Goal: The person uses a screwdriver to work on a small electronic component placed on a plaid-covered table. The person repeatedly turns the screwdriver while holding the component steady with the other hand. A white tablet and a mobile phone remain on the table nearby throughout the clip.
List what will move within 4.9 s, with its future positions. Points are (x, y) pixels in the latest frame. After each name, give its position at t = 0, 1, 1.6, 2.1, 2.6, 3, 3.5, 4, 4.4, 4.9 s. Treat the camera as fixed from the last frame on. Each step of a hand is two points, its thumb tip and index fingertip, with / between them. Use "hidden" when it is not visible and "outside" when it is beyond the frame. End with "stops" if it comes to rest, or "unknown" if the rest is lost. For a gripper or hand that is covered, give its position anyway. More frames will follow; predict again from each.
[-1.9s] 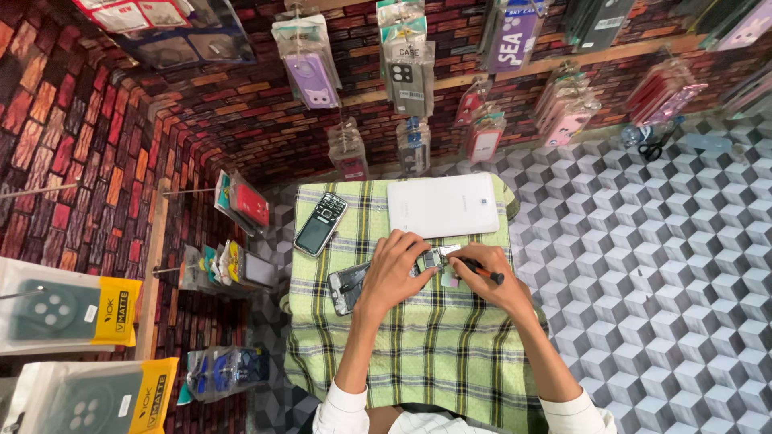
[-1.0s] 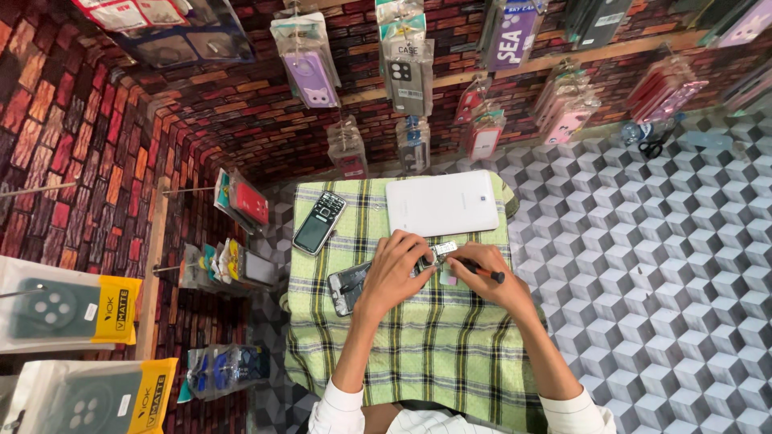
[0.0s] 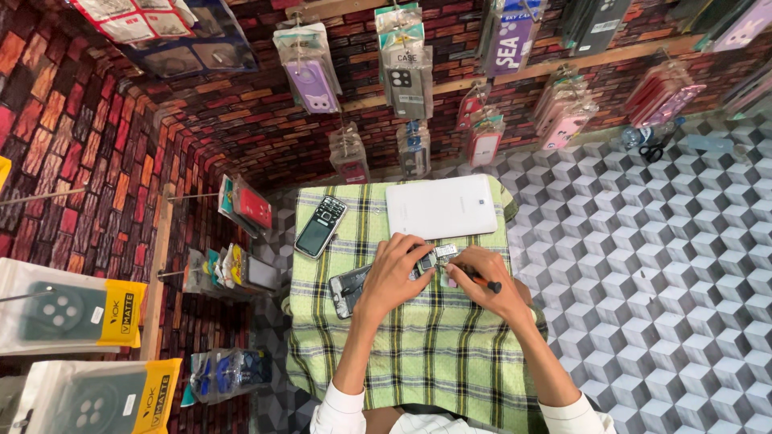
black and orange screwdriver: (479, 278) (476, 281) (466, 292) (477, 280) stops
left hand: (431, 271)/(430, 247) (431, 272)/(430, 249) (429, 271)/(429, 250) (426, 271)/(430, 243) (427, 274)/(431, 248) (427, 275)/(431, 251) (426, 270)/(432, 250) (424, 267)/(431, 250) stops
right hand: (451, 268)/(453, 267) (447, 277)/(447, 267) (441, 284)/(447, 279) (447, 276)/(452, 274) stops

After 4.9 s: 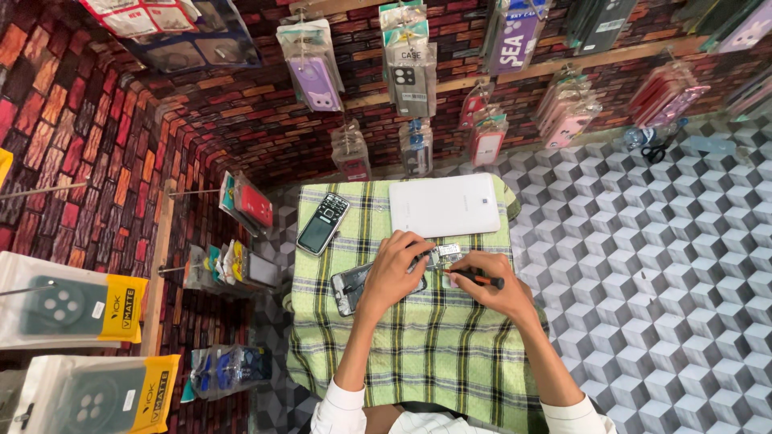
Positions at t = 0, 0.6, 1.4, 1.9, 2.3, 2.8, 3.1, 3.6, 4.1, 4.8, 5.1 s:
black and orange screwdriver: (478, 277) (471, 293) (466, 293) (464, 289) (466, 296) (468, 292) (473, 286) (471, 295) (482, 283) (473, 281) (473, 285)
left hand: (425, 259)/(432, 247) (427, 259)/(433, 246) (420, 256)/(433, 247) (417, 258)/(433, 247) (420, 258)/(434, 248) (426, 263)/(436, 247) (437, 276)/(436, 247) (430, 273)/(435, 250) (431, 273)/(435, 248) (430, 258)/(429, 254) (427, 253)/(423, 255)
right hand: (453, 276)/(452, 270) (445, 283)/(453, 284) (439, 287)/(442, 279) (439, 283)/(450, 277) (441, 291)/(442, 281) (441, 283)/(450, 279) (446, 280)/(455, 275) (445, 286)/(450, 282) (453, 272)/(462, 271) (448, 278)/(447, 264) (450, 282)/(443, 272)

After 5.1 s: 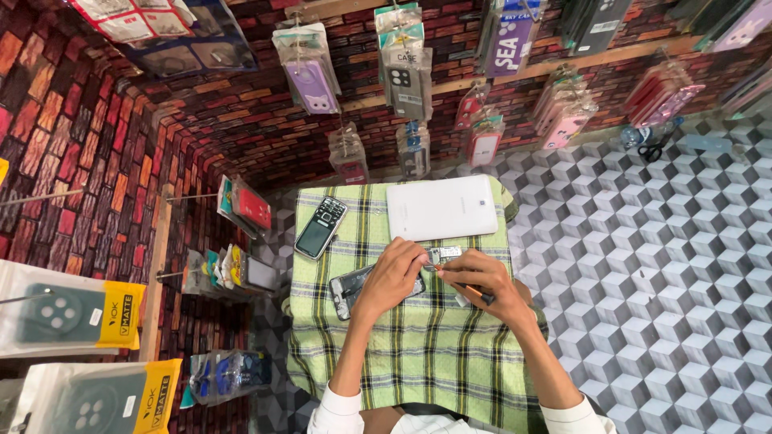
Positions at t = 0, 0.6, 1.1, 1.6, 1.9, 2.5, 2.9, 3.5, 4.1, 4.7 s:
black and orange screwdriver: (470, 288) (468, 280) (468, 281) (471, 284) (468, 281) (471, 284) (469, 282) (469, 280) (471, 281) (485, 265)
left hand: (425, 257)/(421, 258) (424, 257)/(419, 260) (423, 255)/(418, 258) (422, 254)/(417, 259) (422, 254)/(417, 259) (423, 255)/(418, 259) (423, 256)/(420, 258) (424, 255)/(419, 259) (417, 247)/(413, 254) (435, 280)/(431, 249)
right hand: (448, 285)/(440, 275) (446, 279)/(444, 265) (445, 283)/(439, 266) (447, 284)/(441, 271) (446, 282)/(439, 265) (449, 285)/(441, 269) (450, 284)/(443, 267) (448, 284)/(442, 266) (448, 283)/(443, 266) (461, 263)/(460, 252)

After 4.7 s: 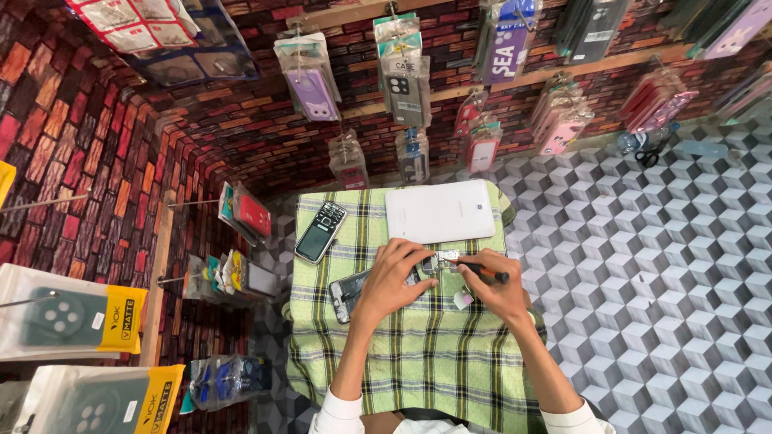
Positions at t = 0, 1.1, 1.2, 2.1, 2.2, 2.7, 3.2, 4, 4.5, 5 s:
black and orange screwdriver: (485, 270) (478, 273) (478, 274) (470, 285) (470, 283) (476, 281) (497, 279) (494, 277) (492, 278) (493, 269)
left hand: (436, 285)/(431, 254) (434, 277)/(429, 251) (436, 281)/(427, 250) (434, 279)/(428, 256) (435, 279)/(430, 256) (435, 280)/(429, 253) (424, 271)/(428, 260) (436, 283)/(433, 259) stops
right hand: (461, 267)/(460, 257) (455, 266)/(460, 266) (456, 264)/(461, 268) (463, 288)/(445, 267) (454, 278)/(444, 264) (455, 273)/(452, 263) (472, 266)/(465, 258) (466, 266)/(463, 258) (465, 268)/(462, 259) (464, 263)/(465, 265)

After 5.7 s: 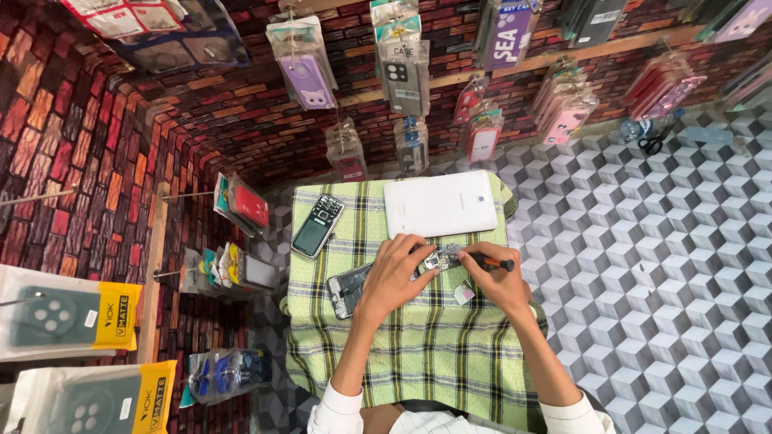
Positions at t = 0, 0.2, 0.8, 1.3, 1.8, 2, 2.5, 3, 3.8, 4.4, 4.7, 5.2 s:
black and orange screwdriver: (489, 260) (485, 260) (490, 260) (489, 260) (488, 260) (489, 260) (489, 262) (482, 267) (483, 273) stops
right hand: (461, 254)/(462, 251) (459, 253)/(460, 250) (462, 252)/(462, 256) (462, 252)/(463, 256) (462, 251)/(462, 255) (462, 251)/(463, 255) (461, 252)/(464, 258) (454, 263)/(454, 262) (452, 266)/(457, 268) (447, 259)/(463, 271) (449, 261)/(456, 270) (448, 271)/(450, 267)

